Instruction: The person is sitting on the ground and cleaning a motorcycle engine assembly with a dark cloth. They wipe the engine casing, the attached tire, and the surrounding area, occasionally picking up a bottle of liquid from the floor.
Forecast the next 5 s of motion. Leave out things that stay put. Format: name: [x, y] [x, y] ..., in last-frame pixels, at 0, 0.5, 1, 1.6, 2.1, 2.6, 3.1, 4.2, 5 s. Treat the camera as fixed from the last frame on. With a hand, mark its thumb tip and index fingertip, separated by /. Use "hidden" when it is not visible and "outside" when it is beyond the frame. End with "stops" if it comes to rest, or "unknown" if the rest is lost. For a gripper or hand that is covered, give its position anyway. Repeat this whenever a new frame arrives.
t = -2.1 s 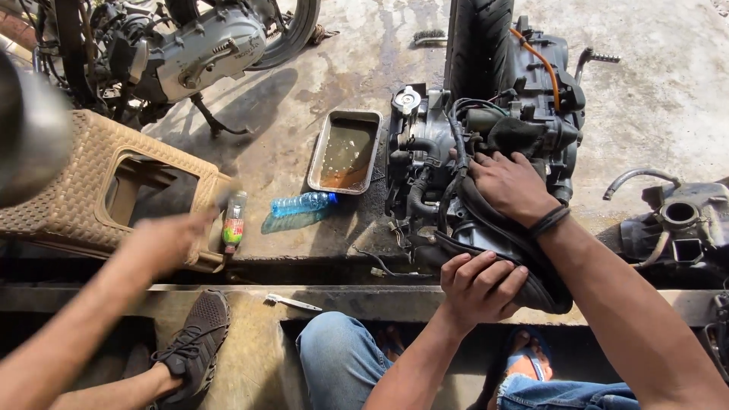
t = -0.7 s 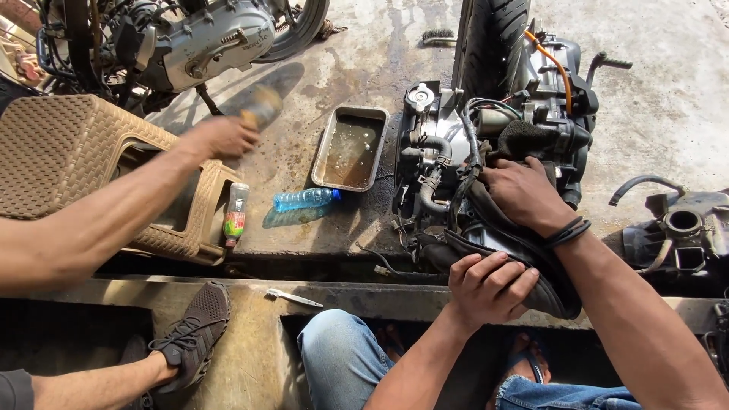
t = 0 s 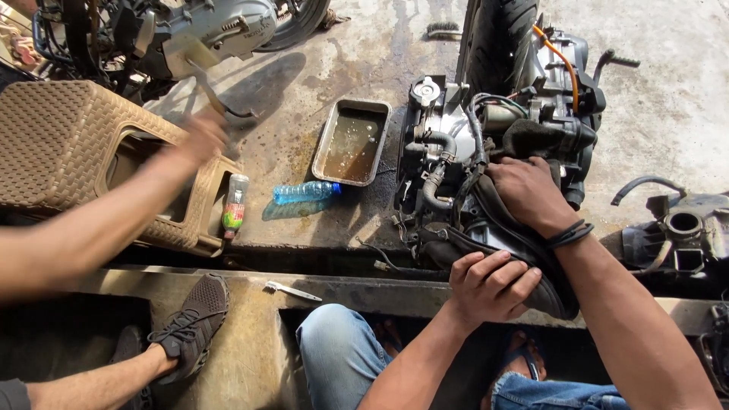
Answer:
dark cleaning cloth: [535, 257] [533, 249] [535, 251] [532, 248] [533, 249] [531, 249] [529, 247] [530, 243] [549, 243]
right hand: [493, 186]/[486, 174] [485, 191]/[489, 178] [480, 184]/[486, 177] [480, 190]/[487, 172] [468, 190]/[486, 171] [471, 189]/[489, 178] [471, 181]/[478, 175] [477, 182]/[483, 165] [518, 151]/[515, 131]

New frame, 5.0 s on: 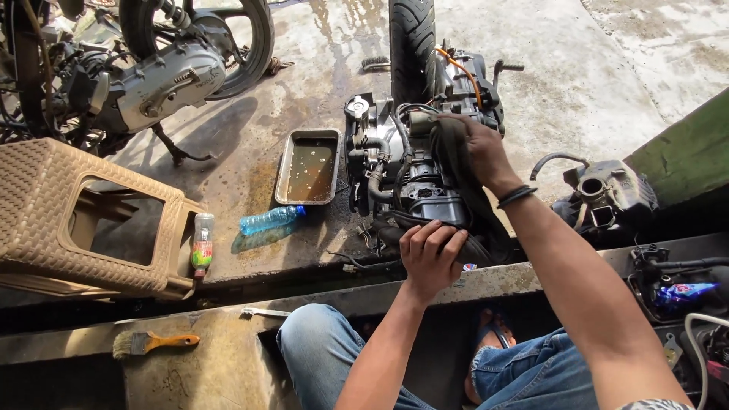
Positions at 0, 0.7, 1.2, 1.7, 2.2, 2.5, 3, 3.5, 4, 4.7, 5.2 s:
dark cleaning cloth: [476, 205] [471, 209] [472, 207] [480, 200] [531, 203] [461, 203] [307, 242] [313, 211] [323, 220] [360, 253] [544, 224]
clear bottle with green and red label: [202, 245] [202, 245] [202, 245] [202, 245] [202, 245] [202, 245] [202, 245] [198, 235] [207, 232] [198, 215] [296, 233]
left hand: [464, 248]/[471, 227] [463, 239]/[466, 225] [464, 241]/[468, 226] [463, 251]/[474, 233] [441, 211]/[440, 191] [445, 171]/[436, 141] [228, 246]/[225, 242] [206, 269]/[188, 268] [212, 261]/[202, 265] [170, 206]/[166, 208] [287, 225]/[279, 224]
right hand: [440, 136]/[435, 121] [421, 159]/[428, 157] [425, 162]/[432, 159] [473, 124]/[466, 119] [574, 143]/[572, 108] [451, 206]/[461, 143] [295, 229]/[313, 194] [306, 217]/[321, 186] [319, 224]/[330, 197] [361, 258]/[375, 219] [582, 229]/[569, 201]

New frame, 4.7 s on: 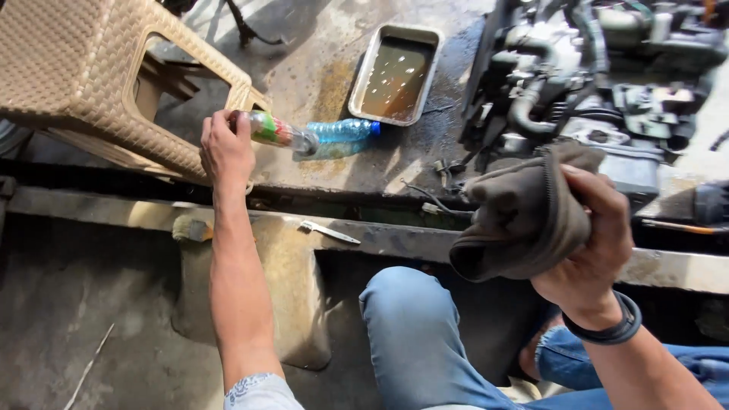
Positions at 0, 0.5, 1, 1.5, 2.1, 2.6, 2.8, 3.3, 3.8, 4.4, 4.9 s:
dark cleaning cloth: [526, 216] outside [674, 168] [629, 208] [646, 236] [569, 229] [639, 218] [633, 222] [648, 217] [593, 203] [585, 206]
clear bottle with green and red label: [273, 131] [370, 168] [382, 169] [385, 169] stops
left hand: [243, 116]/[237, 118] [361, 156]/[350, 154] [369, 158]/[348, 134] [519, 172]/[510, 131] [601, 284]/[582, 222] [493, 258]/[503, 262] [575, 250]/[568, 226] [565, 227]/[580, 223] [632, 231]/[646, 216] [666, 210]/[666, 207] [674, 209]/[651, 213]
right hand: [523, 223]/[568, 174] outside [665, 182]/[698, 152] [624, 228]/[656, 192] [634, 242]/[671, 220] [632, 229]/[662, 213] [698, 208]/[722, 201] [692, 207]/[720, 190] [719, 178]/outside [627, 111]/[622, 127] [619, 128]/[642, 122]

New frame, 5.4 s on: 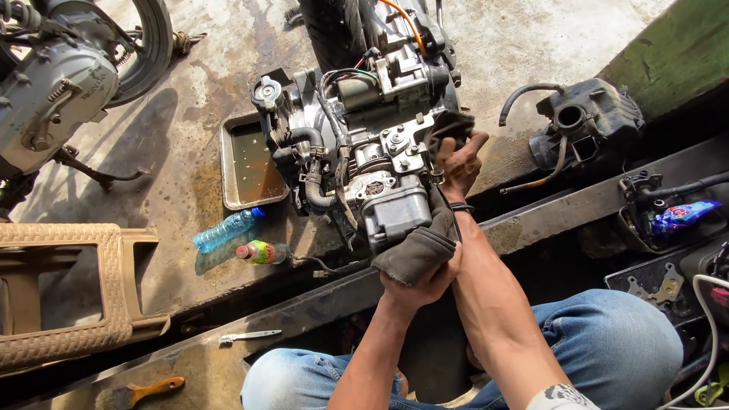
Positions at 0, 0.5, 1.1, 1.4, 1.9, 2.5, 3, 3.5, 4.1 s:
dark cleaning cloth: [431, 236] [446, 221] [412, 183] [420, 183] [417, 186] [423, 186] [432, 186] [402, 192] [399, 191]
left hand: [454, 243]/[450, 242] [448, 245]/[448, 229] [433, 205]/[428, 211] [436, 214]/[431, 206] [437, 217]/[433, 212] [444, 219]/[441, 212] [441, 222]/[436, 215] stops
right hand: [449, 136]/[465, 133] [492, 113]/[490, 113] [423, 122]/[419, 98] [414, 101]/[409, 77] [430, 132]/[429, 126] [454, 114]/[453, 96] [502, 92]/[498, 70] [396, 133]/[403, 121] [377, 140]/[383, 138]

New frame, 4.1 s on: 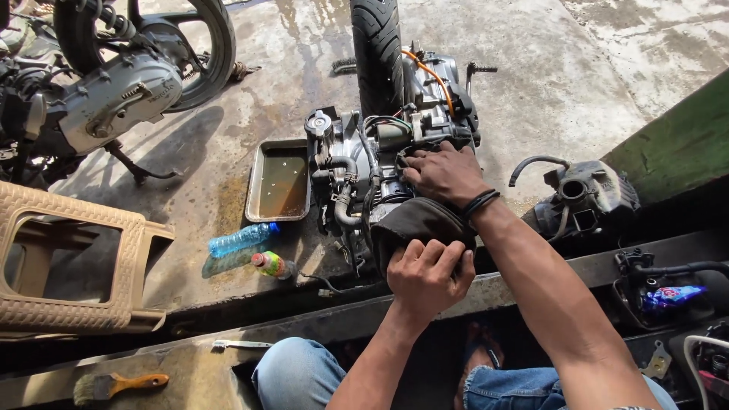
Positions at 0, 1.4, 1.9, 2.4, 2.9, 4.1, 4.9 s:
dark cleaning cloth: [421, 216] [435, 214] [430, 218] [453, 226] [435, 226] [422, 225] [418, 223]
left hand: [464, 248]/[460, 244] [467, 263]/[462, 259] [466, 259]/[463, 255] [466, 264]/[464, 259] [443, 267]/[446, 258] [446, 270]/[453, 258] [439, 271]/[449, 258]
right hand: [407, 168]/[410, 169] [456, 138]/[454, 134] [434, 146]/[431, 140] [580, 167]/[575, 170] [486, 185]/[496, 175] [457, 192]/[463, 172] [476, 178]/[466, 177]

